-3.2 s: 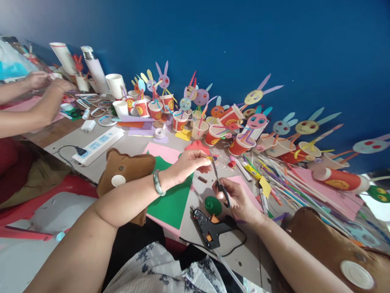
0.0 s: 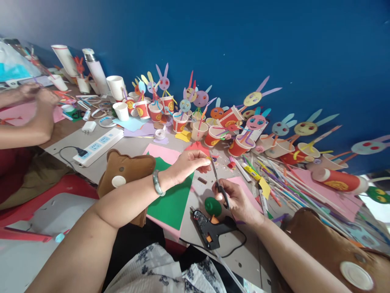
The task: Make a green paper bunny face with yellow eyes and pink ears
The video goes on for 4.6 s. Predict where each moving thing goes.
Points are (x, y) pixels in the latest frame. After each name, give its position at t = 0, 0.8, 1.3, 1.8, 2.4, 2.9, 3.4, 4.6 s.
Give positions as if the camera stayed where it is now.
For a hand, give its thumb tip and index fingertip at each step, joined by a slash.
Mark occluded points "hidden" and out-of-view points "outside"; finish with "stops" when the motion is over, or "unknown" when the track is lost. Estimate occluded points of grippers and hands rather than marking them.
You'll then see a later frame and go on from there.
black-handled scissors: (218, 181) (218, 182) (217, 183) (217, 183) (217, 183) (217, 182) (217, 181) (234, 170)
small yellow paper piece: (210, 160) (210, 160) (210, 160) (210, 160) (210, 161) (210, 161) (209, 160) (215, 178)
left hand: (213, 161)/(208, 164) (212, 162)/(208, 166) (212, 162)/(209, 166) (212, 163)/(209, 166) (212, 164)/(209, 167) (212, 163)/(208, 167) (212, 163)/(208, 166) (220, 183)/(215, 188)
right hand: (215, 195)/(219, 196) (216, 197)/(220, 197) (216, 197)/(220, 197) (216, 196)/(220, 197) (216, 197)/(220, 196) (216, 195)/(219, 196) (215, 195)/(220, 196) (220, 181)/(219, 182)

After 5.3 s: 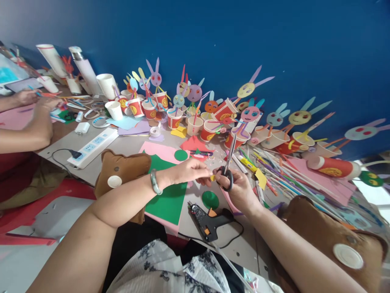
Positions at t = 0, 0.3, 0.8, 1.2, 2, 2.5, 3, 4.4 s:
black-handled scissors: (229, 164) (229, 163) (229, 163) (218, 172) (213, 176) stops
small yellow paper piece: (212, 177) (213, 176) (213, 174) (208, 164) (205, 160) stops
left hand: (214, 175)/(212, 182) (217, 179)/(212, 181) (217, 177)/(212, 177) (210, 163)/(205, 165) (204, 161)/(201, 163) stops
right hand: (214, 174)/(214, 177) (214, 174)/(215, 178) (214, 174)/(215, 178) (209, 183)/(213, 185) (209, 191)/(214, 191) stops

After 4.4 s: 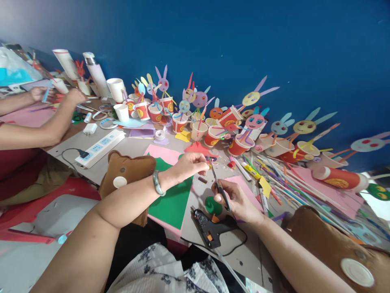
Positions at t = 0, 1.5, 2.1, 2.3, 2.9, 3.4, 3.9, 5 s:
black-handled scissors: (217, 182) (217, 182) (217, 182) (218, 179) (224, 177) (217, 178) stops
small yellow paper piece: (210, 165) (209, 166) (209, 165) (210, 167) (210, 170) (209, 188) (207, 186) hidden
left hand: (208, 167)/(206, 168) (208, 166)/(205, 168) (207, 166)/(205, 168) (210, 165)/(205, 169) (212, 169)/(207, 171) (209, 187)/(206, 189) (207, 180)/(204, 183) (200, 177)/(202, 178)
right hand: (214, 196)/(218, 197) (213, 196)/(218, 197) (212, 195)/(218, 197) (212, 188)/(218, 194) (229, 182)/(236, 187) (210, 190)/(211, 190) (210, 186)/(213, 192) (209, 191)/(207, 193)

